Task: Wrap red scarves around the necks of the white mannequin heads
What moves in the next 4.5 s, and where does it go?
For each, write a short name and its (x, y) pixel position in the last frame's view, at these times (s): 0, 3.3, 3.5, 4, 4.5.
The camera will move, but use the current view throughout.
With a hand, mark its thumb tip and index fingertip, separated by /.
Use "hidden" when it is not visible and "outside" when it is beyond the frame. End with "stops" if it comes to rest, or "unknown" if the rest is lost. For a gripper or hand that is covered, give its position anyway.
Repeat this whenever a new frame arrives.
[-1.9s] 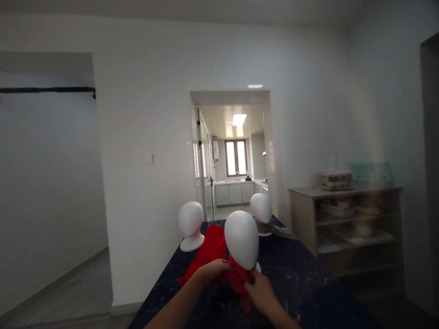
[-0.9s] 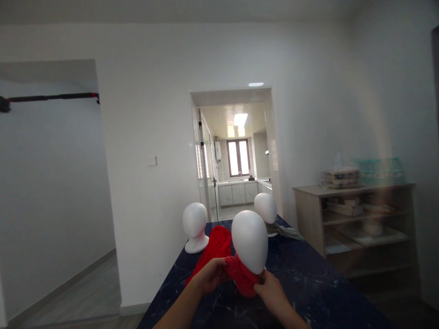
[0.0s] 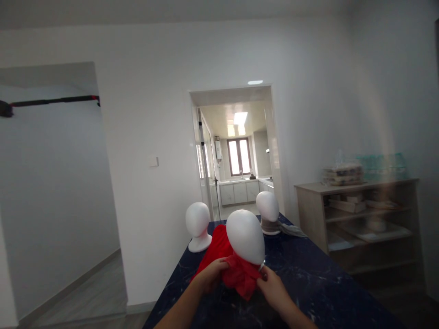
red scarf: (242, 275) (249, 281) stops
left hand: (235, 269)/(239, 264) (243, 264)/(244, 270) (244, 264)/(245, 269) (243, 269)/(239, 273) (239, 286)/(238, 287)

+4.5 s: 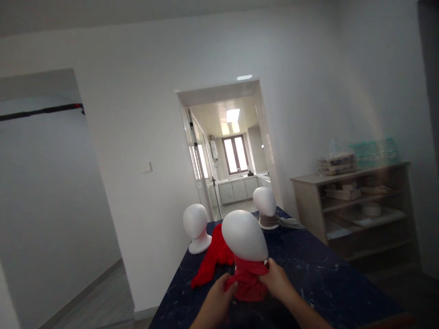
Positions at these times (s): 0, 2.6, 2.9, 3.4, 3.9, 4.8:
white mannequin head: (245, 239) (252, 239) (253, 241) (253, 241) (253, 240) (296, 213)
red scarf: (250, 279) (272, 273) (273, 278) (268, 278) (273, 273) (302, 243)
left hand: (239, 283)/(239, 284) (264, 261)/(248, 244) (266, 262)/(246, 240) (263, 264)/(245, 241) (263, 264)/(246, 242) (272, 280)/(273, 257)
right hand: (258, 272)/(261, 268) (309, 279)/(295, 277) (290, 297)/(283, 275) (277, 282)/(281, 291) (285, 272)/(282, 274) (302, 237)/(308, 225)

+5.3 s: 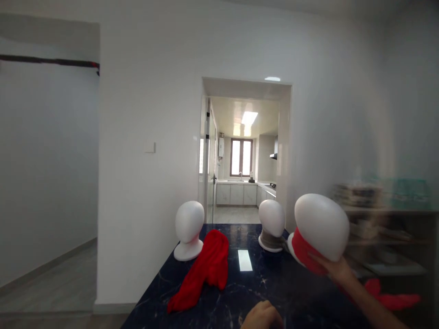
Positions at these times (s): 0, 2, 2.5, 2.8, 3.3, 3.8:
white mannequin head: (320, 230) (288, 243) stops
red scarf: (307, 257) (299, 278) stops
white mannequin head: (189, 228) hidden (188, 226) (201, 225) (255, 273) (236, 264)

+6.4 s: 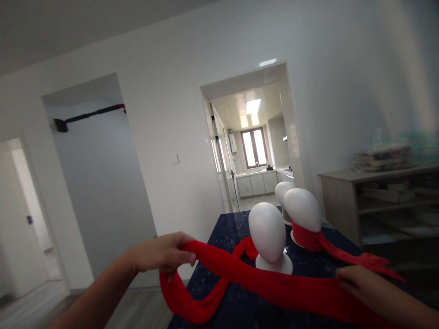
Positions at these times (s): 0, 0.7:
red scarf: (250, 279) (271, 247)
left hand: (197, 261)/(195, 267) (232, 169)/(236, 168)

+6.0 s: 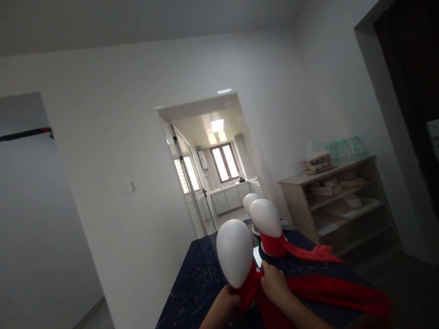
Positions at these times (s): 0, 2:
red scarf: (255, 291) (244, 301)

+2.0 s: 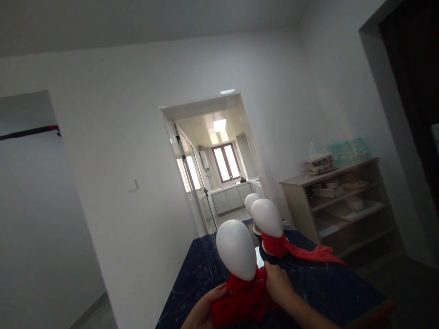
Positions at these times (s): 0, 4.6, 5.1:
white mannequin head: (237, 252) (250, 257) (291, 235)
red scarf: (245, 298) (305, 270) (315, 255)
left hand: (229, 289)/(236, 282) (257, 291)/(253, 264) (261, 269)/(264, 254)

